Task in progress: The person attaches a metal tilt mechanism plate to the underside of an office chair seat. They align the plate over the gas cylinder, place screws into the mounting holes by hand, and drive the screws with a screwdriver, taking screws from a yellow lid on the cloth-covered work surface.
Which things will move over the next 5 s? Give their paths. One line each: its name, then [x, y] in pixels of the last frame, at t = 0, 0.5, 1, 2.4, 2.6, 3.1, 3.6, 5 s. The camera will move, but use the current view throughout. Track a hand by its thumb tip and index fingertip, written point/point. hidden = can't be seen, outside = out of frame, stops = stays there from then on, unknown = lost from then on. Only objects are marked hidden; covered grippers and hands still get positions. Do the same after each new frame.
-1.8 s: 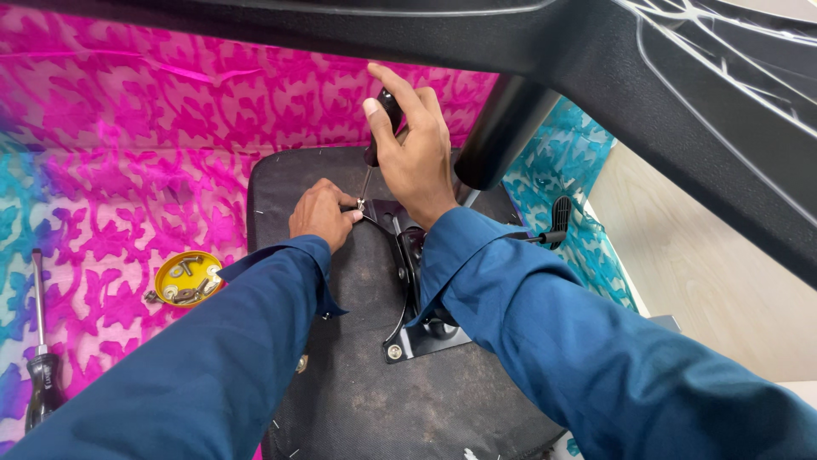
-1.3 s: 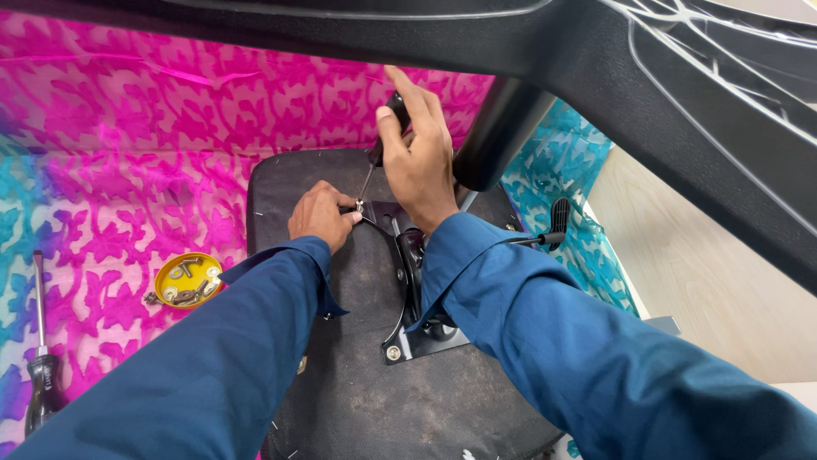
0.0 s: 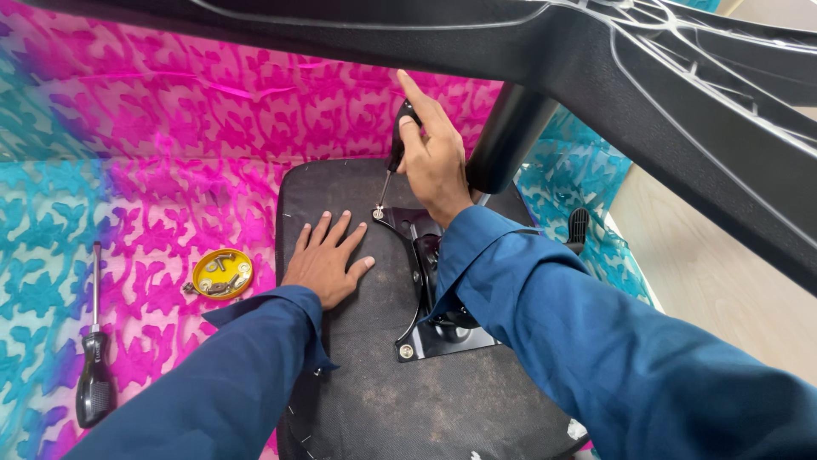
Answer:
left hand: [372, 260]/[363, 222] [368, 314]/[361, 232] [372, 312]/[367, 212] [374, 311]/[378, 212] stops

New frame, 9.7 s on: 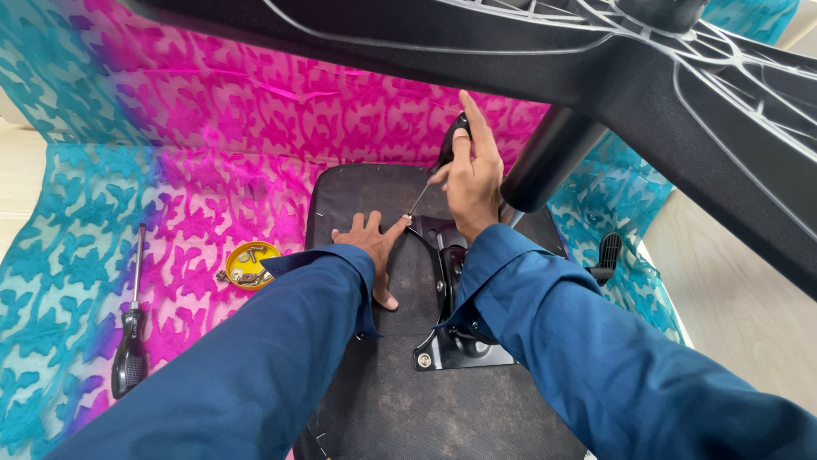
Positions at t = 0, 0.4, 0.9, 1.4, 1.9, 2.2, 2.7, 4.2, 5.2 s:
right hand: [460, 134]/[464, 101] [458, 132]/[462, 97] [455, 129]/[464, 96] [443, 137]/[454, 107] [438, 130]/[449, 101] [452, 132]/[462, 97] [443, 139]/[453, 108] [437, 121]/[449, 96] [449, 134]/[462, 98]

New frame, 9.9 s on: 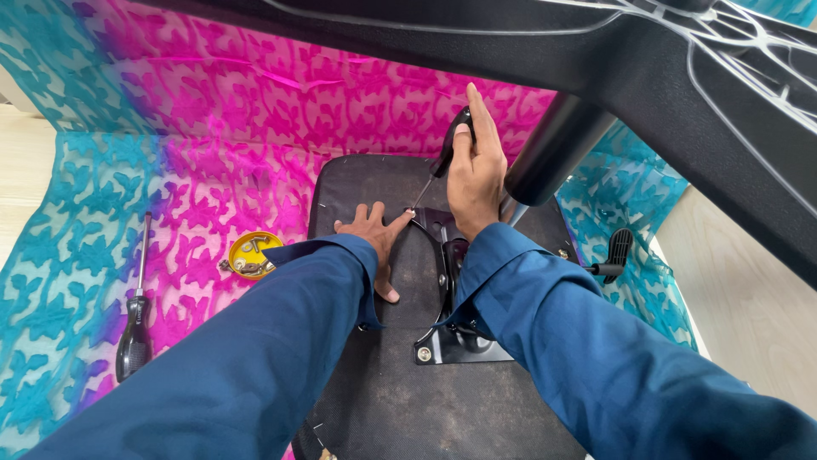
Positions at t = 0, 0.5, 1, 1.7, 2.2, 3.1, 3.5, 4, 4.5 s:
right hand: [462, 121]/[474, 81] [455, 118]/[466, 77] [456, 117]/[465, 85] [446, 123]/[456, 92] [440, 129]/[452, 102] [443, 128]/[453, 99] [454, 123]/[464, 85] [442, 127]/[454, 94] [440, 130]/[452, 96]

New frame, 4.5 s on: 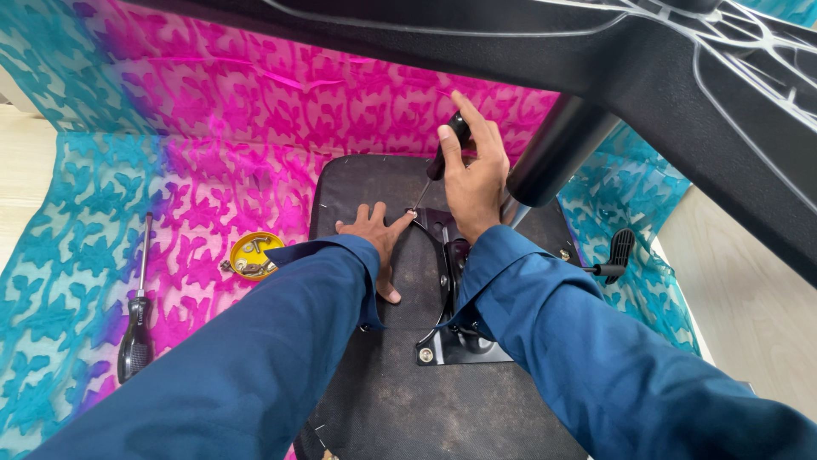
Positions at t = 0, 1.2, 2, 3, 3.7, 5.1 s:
right hand: [443, 132]/[456, 98] [450, 127]/[462, 95] [443, 131]/[456, 98] [446, 133]/[456, 112] [446, 134]/[458, 103] [445, 138]/[455, 116]

